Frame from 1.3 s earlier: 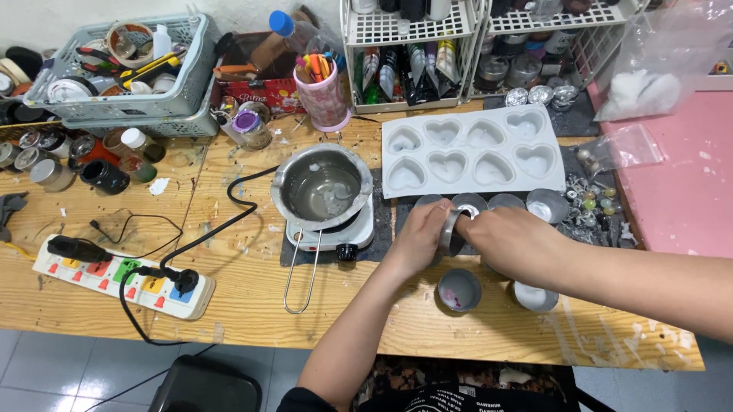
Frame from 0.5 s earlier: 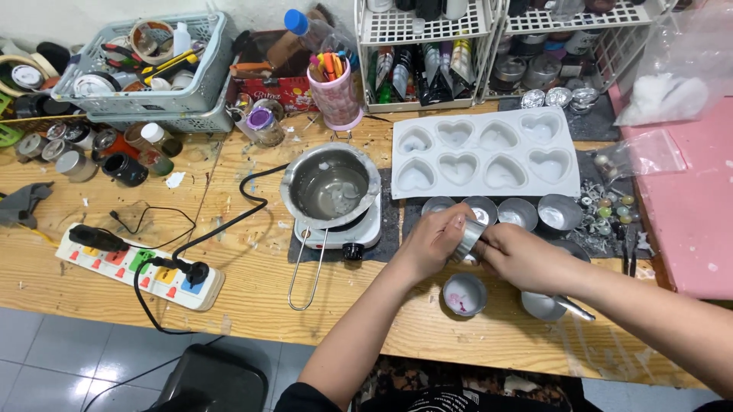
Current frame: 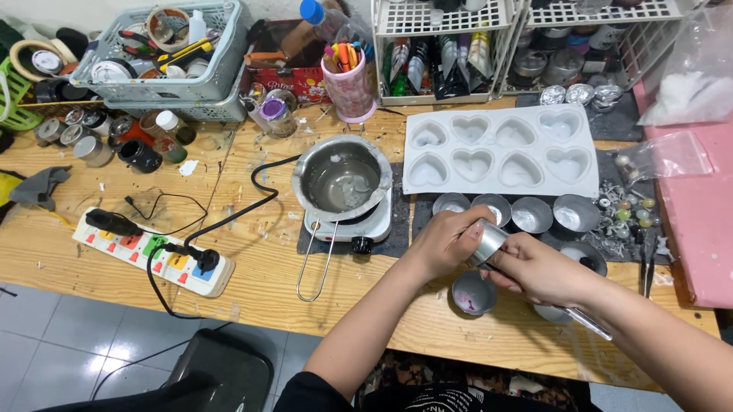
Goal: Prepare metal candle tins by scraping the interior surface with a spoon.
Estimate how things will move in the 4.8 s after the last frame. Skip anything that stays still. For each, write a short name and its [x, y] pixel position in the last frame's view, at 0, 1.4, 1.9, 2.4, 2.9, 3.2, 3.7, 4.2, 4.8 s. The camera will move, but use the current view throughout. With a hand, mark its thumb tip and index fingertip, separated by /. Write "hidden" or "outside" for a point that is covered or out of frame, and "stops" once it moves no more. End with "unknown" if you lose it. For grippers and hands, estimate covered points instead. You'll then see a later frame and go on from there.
metal spoon: [555, 300] [483, 198] [360, 155] [360, 148] [500, 198] [490, 214] hidden hidden [557, 296]
round metal candle tin: [487, 243] [465, 211] [481, 215] [471, 211] [476, 210] [473, 218] [470, 233] [477, 236] [480, 237]
left hand: [481, 229]/[490, 225] [432, 189]/[464, 198] [451, 195]/[476, 207] [439, 189]/[473, 194] [442, 193]/[483, 198] [446, 188]/[486, 211] [457, 208]/[471, 207] [472, 213]/[482, 225] [470, 218]/[486, 220]
right hand: [485, 255]/[487, 280] [429, 161]/[437, 192] [349, 170]/[379, 151] [371, 157]/[381, 139] [514, 205]/[511, 186] [538, 228]/[502, 199] [508, 235]/[504, 225] [505, 251]/[496, 244] [482, 251]/[479, 272]

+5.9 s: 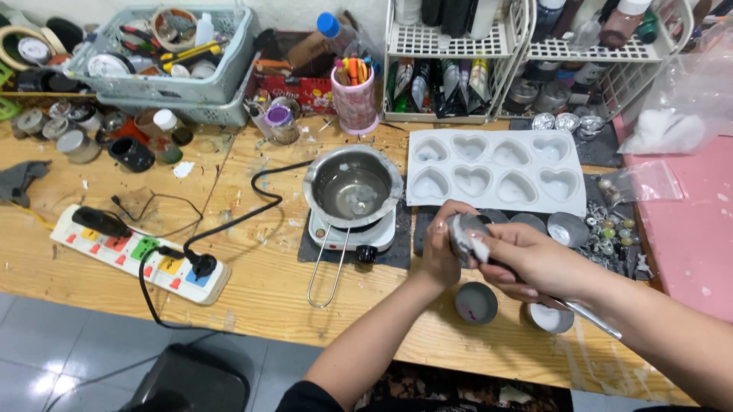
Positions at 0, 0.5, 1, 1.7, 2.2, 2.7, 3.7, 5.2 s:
metal spoon: [536, 286] [422, 176] [375, 169] [401, 153] [517, 217] [483, 216] [470, 224] [481, 237]
round metal candle tin: [462, 238] [478, 227] [483, 230] [471, 232] [470, 235] [471, 228] [464, 236] [467, 245]
left hand: [434, 220]/[473, 218] [444, 208]/[473, 218] [453, 210]/[476, 224] [437, 206]/[482, 214] [439, 222]/[477, 209] [450, 224]/[468, 204] [446, 207]/[476, 221] [457, 211]/[481, 229]
right hand: [477, 238]/[477, 263] [391, 169]/[406, 186] [382, 181]/[392, 161] [397, 167]/[422, 146] [537, 228]/[525, 209] [505, 236]/[511, 229] [504, 250]/[501, 242] [515, 256]/[512, 248]

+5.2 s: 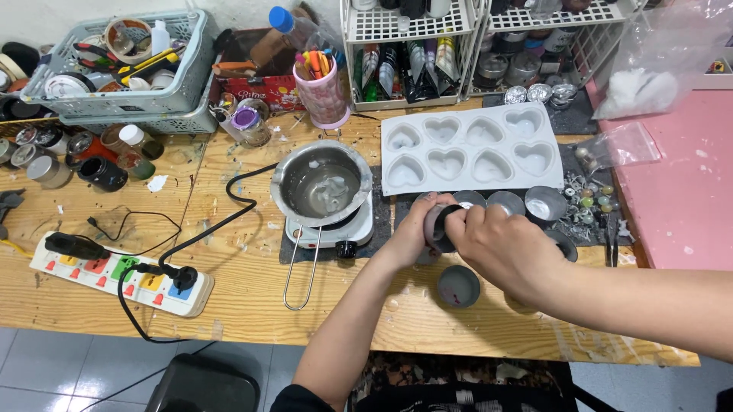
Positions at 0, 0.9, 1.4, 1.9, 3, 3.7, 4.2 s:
metal spoon: [451, 217] [531, 280] [535, 280] [510, 284] [538, 261] [411, 182] [334, 159]
round metal candle tin: [442, 227] [456, 229] [458, 225] [455, 215] [450, 215] [462, 209] [463, 206]
left hand: [428, 193]/[455, 209] [444, 203]/[463, 218] [438, 220]/[468, 206] [450, 201]/[448, 201] [436, 223]/[453, 195] [439, 196]/[456, 202] [445, 189]/[458, 176]
right hand: [486, 234]/[483, 226] [457, 241]/[462, 265] [462, 234]/[463, 259] [461, 226]/[467, 237] [474, 214]/[472, 239] [363, 148]/[370, 181] [328, 173]/[353, 151]

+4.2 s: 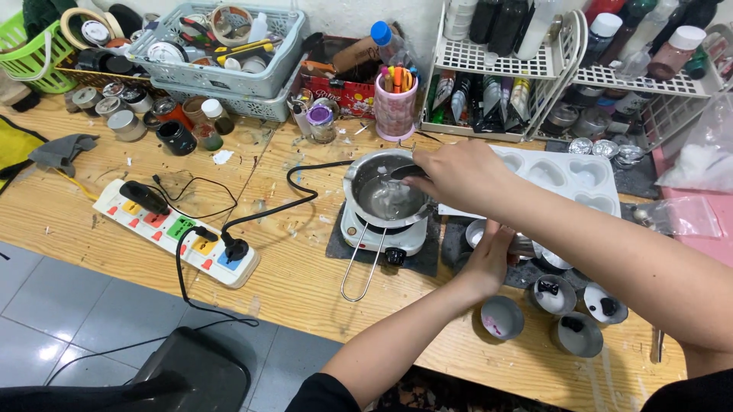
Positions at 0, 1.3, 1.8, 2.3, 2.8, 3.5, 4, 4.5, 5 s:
metal spoon: [412, 173] [613, 237] [589, 247] [620, 239] [632, 235] [626, 230] [612, 228] [596, 230] [608, 255]
round metal candle tin: [521, 244] [527, 242] [519, 244] [536, 251] [526, 284] stops
round metal candle tin with pink-marked wax: [500, 318] [500, 318] [500, 318] [500, 318] [500, 318] [500, 318] [499, 319] [494, 321] [546, 253]
left hand: [507, 224]/[519, 214] [531, 265]/[530, 218] [529, 262]/[528, 219] [549, 286]/[550, 227] [518, 312]/[531, 264] [521, 272]/[519, 254] [509, 327]/[504, 305] [510, 351]/[496, 310] [553, 279]/[560, 236]
right hand: [405, 184]/[431, 169] [618, 239]/[599, 242] [595, 252]/[586, 241] [615, 239]/[595, 234] [626, 233]/[606, 226] [625, 231]/[601, 226] [617, 232]/[598, 236] [596, 236]/[583, 244] [573, 264]/[566, 253]

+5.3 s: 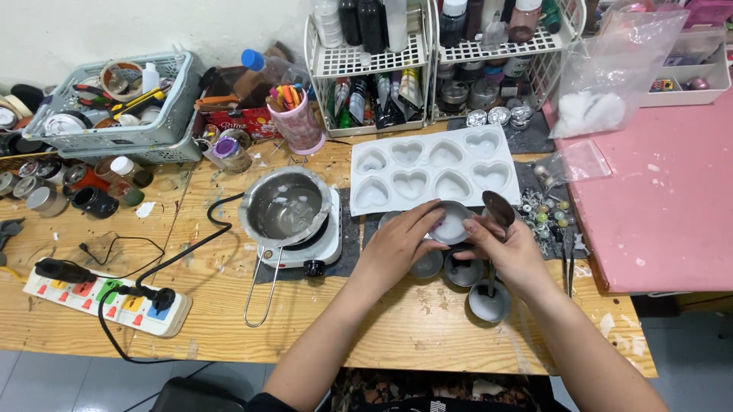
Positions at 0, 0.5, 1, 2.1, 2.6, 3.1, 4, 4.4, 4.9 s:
metal spoon: [500, 215] [484, 234] [474, 236] [452, 301] [462, 326] [492, 257] [483, 227] [500, 236] [477, 305]
round metal candle tin with pink-marked wax: [450, 223] [441, 230] [437, 231] [427, 336] [457, 372] [452, 281] [450, 231] [453, 245] [460, 345]
left hand: [444, 249]/[440, 210] [432, 236]/[427, 220] [428, 237]/[422, 225] [442, 235]/[445, 220] [562, 222]/[565, 211] [474, 191]/[480, 178] [444, 236]/[430, 234] [428, 207]/[422, 205] [561, 212]/[560, 204]
right hand: [473, 225]/[467, 222] [462, 238]/[461, 224] [452, 244]/[453, 226] [447, 319]/[443, 304] [464, 356]/[470, 343] [471, 285]/[459, 273] [468, 238]/[466, 231] [483, 239]/[478, 229] [475, 336]/[471, 320]

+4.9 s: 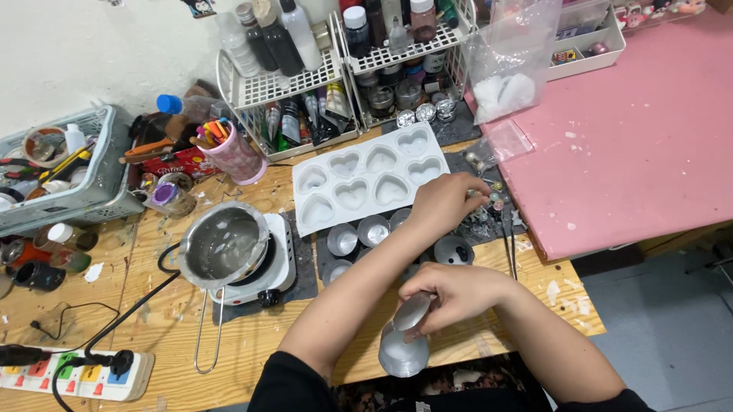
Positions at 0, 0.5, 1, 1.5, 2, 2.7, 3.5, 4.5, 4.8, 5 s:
metal spoon: [417, 309] [434, 245] [437, 229] [424, 226] [413, 234] [348, 253] [341, 253] [346, 231] [347, 252] [341, 244]
round metal candle tin with pink-marked wax: [403, 351] [392, 280] [383, 243] [348, 239] [347, 245] [342, 251] [337, 250] [340, 238] [345, 241] [347, 242]
left hand: [486, 203]/[486, 196] [387, 215]/[398, 209] [380, 269]/[359, 225] [356, 258]/[338, 215] [315, 230]/[351, 223] [312, 237]/[345, 231] [305, 236]/[342, 234] [310, 230]/[343, 219] [310, 228]/[346, 223] [313, 228]/[347, 224]
right hand: [418, 340]/[414, 324] [415, 273]/[402, 261] [413, 242]/[409, 232] [417, 232]/[412, 239] [411, 236]/[408, 242] [376, 259]/[373, 255] [349, 266]/[364, 263] [374, 235]/[378, 230] [380, 251]/[369, 242] [375, 244]/[368, 239]

